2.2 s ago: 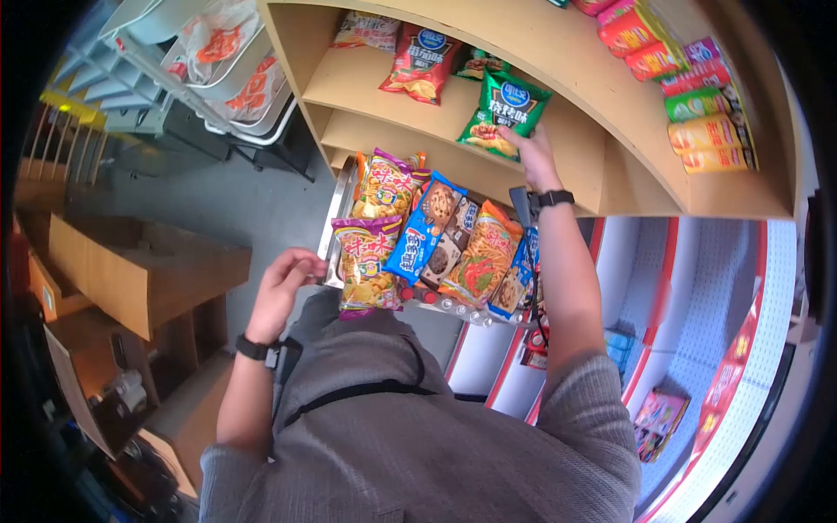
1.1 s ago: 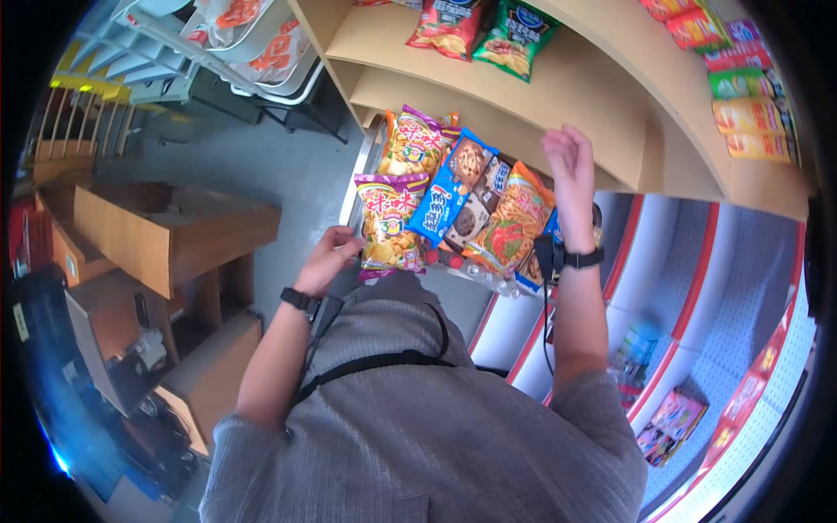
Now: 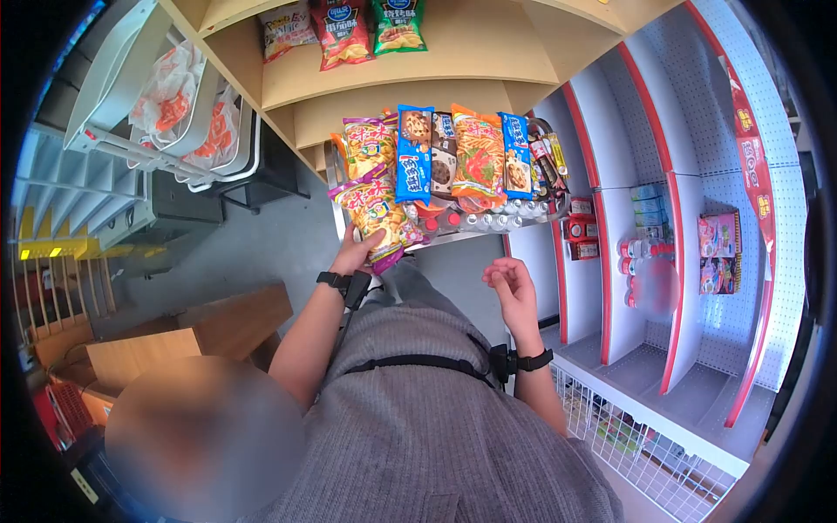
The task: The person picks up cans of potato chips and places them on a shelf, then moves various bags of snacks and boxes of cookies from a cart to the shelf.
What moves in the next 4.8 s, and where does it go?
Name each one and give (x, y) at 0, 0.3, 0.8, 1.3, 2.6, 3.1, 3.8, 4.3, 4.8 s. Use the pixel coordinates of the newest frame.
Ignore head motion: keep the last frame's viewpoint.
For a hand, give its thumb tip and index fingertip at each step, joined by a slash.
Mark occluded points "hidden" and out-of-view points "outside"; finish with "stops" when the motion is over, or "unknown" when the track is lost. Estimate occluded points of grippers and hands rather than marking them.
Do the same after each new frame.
yellow and purple snack bag: (375, 220) (355, 229) (392, 264) (444, 244) (491, 186) (477, 133) (470, 6) outside outside
left hand: (380, 231)/(358, 224) (356, 244)/(347, 225) (383, 294)/(373, 248) (439, 287)/(424, 240) (476, 241)/(467, 198) (388, 201)/(405, 182) (409, 254)/(417, 251) (409, 261)/(417, 258) (400, 271)/(408, 263)
right hand: (495, 274)/(495, 264) (485, 277)/(485, 266) (399, 294)/(410, 250) (453, 265)/(455, 232) (505, 228)/(533, 173) (498, 159)/(504, 110) (469, 19)/outside outside outside

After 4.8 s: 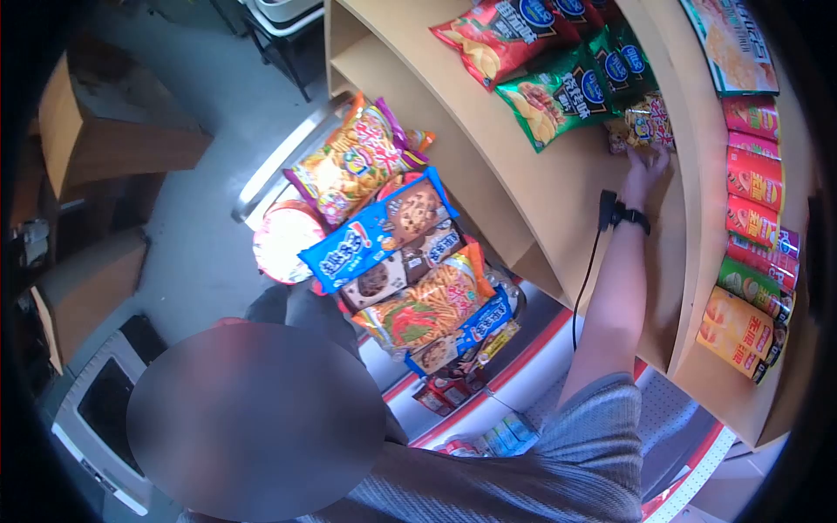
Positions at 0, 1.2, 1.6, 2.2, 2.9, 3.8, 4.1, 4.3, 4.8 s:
yellow and purple snack bag: (641, 126) hidden hidden hidden (624, 144) (624, 144) (624, 144) (624, 144) hidden
yellow and purple snack bag: (353, 161) (360, 163) (356, 163) (243, 94) (260, 405) (359, 467) (526, 423) (582, 329) (615, 169)
left hand: (231, 330)/(247, 326) (337, 181)/(321, 154) (332, 175)/(330, 151) (214, 137)/(239, 113) (235, 371)/(271, 303) (277, 407)/(322, 348) (331, 400)/(352, 372) (292, 372)/(316, 356) (197, 355)/(224, 345)
right hand: (627, 144)/(646, 142) (371, 453)/(377, 452) (364, 448)/(368, 446) (378, 439)/(379, 437) (244, 407)/(343, 394) (337, 469)/(392, 451) (495, 405)/(548, 370) (563, 321)/(603, 294) (604, 173)/(637, 167)

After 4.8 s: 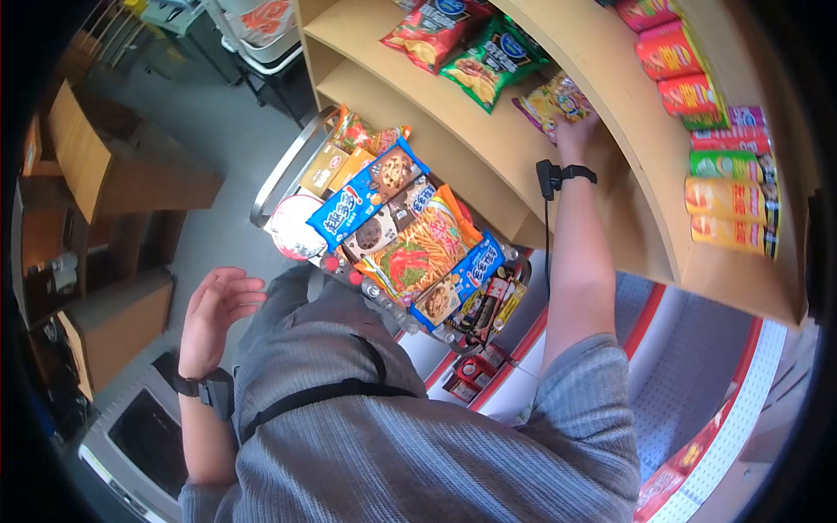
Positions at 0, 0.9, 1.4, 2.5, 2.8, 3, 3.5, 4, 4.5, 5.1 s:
yellow and purple snack bag: (555, 105) (549, 87) stops
orange snack bag: (366, 135) (366, 135) (366, 135) (384, 135) (383, 137) (384, 135) (367, 107) (229, 185) (294, 344) (298, 364)
left hand: (220, 276)/(243, 273) (241, 267)/(260, 263) (230, 230)/(248, 232) (368, 143)/(377, 123) (365, 148)/(374, 125) (369, 141)/(379, 123) (359, 113)/(363, 91) (202, 189)/(215, 167) (272, 364)/(275, 301) (279, 346)/(294, 268)
right hand: (552, 114)/(581, 101) (550, 98)/(577, 88) (540, 175)/(552, 159) (281, 392)/(279, 390) (266, 395)/(263, 394) (274, 394)/(271, 391) (297, 382)/(295, 379) (353, 369)/(351, 367) (293, 369)/(340, 321) (293, 381)/(394, 380)

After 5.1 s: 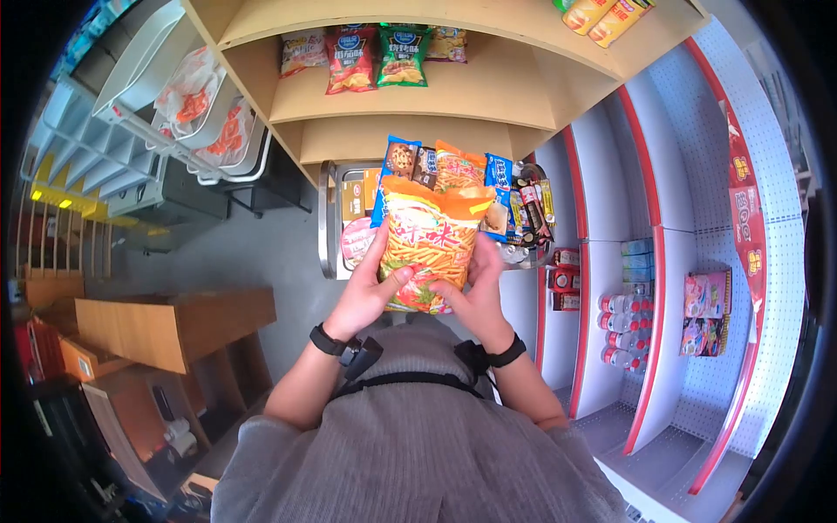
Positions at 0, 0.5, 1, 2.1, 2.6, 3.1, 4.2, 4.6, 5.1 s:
orange snack bag: (429, 246) (442, 185) (478, 73) (448, 51) stops
orange snack bag: (459, 169) (459, 169) (459, 169) (459, 169) (459, 169) (452, 190) (444, 202) (421, 215) (426, 218)
left hand: (410, 270)/(387, 220) (349, 237)/(359, 209) (302, 258)/(313, 251) (336, 259)/(345, 254) (344, 243)/(356, 239) (345, 262)/(357, 259) (455, 258)/(430, 202) (423, 249)/(414, 214) (420, 258)/(415, 222)
right hand: (434, 287)/(491, 230) (453, 236)/(475, 177) (480, 93)/(492, 63) (466, 63)/(481, 42) (493, 157)/(497, 142) (458, 184)/(453, 142) (443, 206)/(445, 156) (474, 212)/(507, 166) (434, 262)/(449, 201)

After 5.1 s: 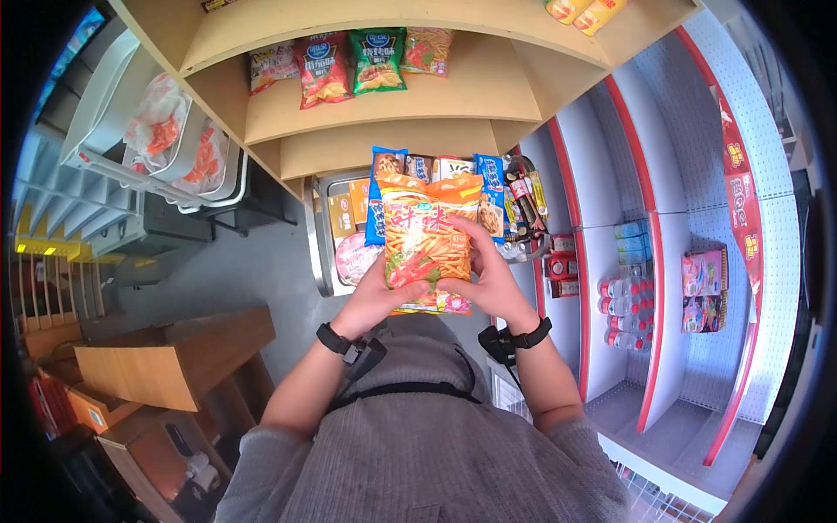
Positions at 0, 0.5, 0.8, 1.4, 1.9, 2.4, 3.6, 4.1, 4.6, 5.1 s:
orange snack bag: (429, 243) (400, 167) (440, 103) (433, 69) stops
blue cookie pack: (490, 196) (490, 196) (490, 196) (490, 196) (490, 196) (490, 196) (490, 196) (490, 196) (492, 196) (510, 202)
left hand: (427, 284)/(415, 243) (392, 223)/(380, 199) (362, 206)/(369, 199) (309, 271)/(317, 265) (315, 268)/(325, 262) (321, 257)/(332, 254) (334, 278)/(343, 280) (364, 261)/(366, 257) (365, 268)/(368, 266) (362, 255)/(363, 253)
right hand: (441, 286)/(450, 221) (411, 195)/(417, 134) (447, 131)/(465, 93) (438, 80)/(453, 53) (447, 81)/(461, 57) (520, 146)/(537, 128) (490, 291)/(491, 284) (500, 221)/(506, 217) (485, 227)/(498, 218) (514, 225)/(512, 222)

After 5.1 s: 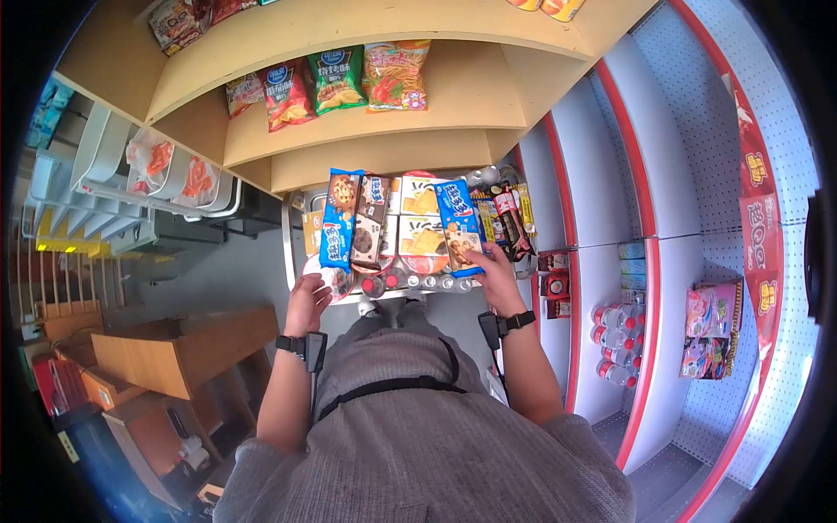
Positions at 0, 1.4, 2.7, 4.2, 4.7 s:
blue cookie pack: (340, 218) (331, 220) (310, 314) hidden hidden
blue cookie pack: (460, 228) (412, 275) (319, 276) (285, 270) (285, 277)
left hand: (313, 278)/(318, 274) (308, 249)/(309, 252) (279, 313)/(291, 279) (249, 324)/(260, 291) (247, 329)/(261, 293)
right hand: (472, 252)/(474, 246) (429, 315)/(431, 301) (359, 235)/(371, 223) outside outside

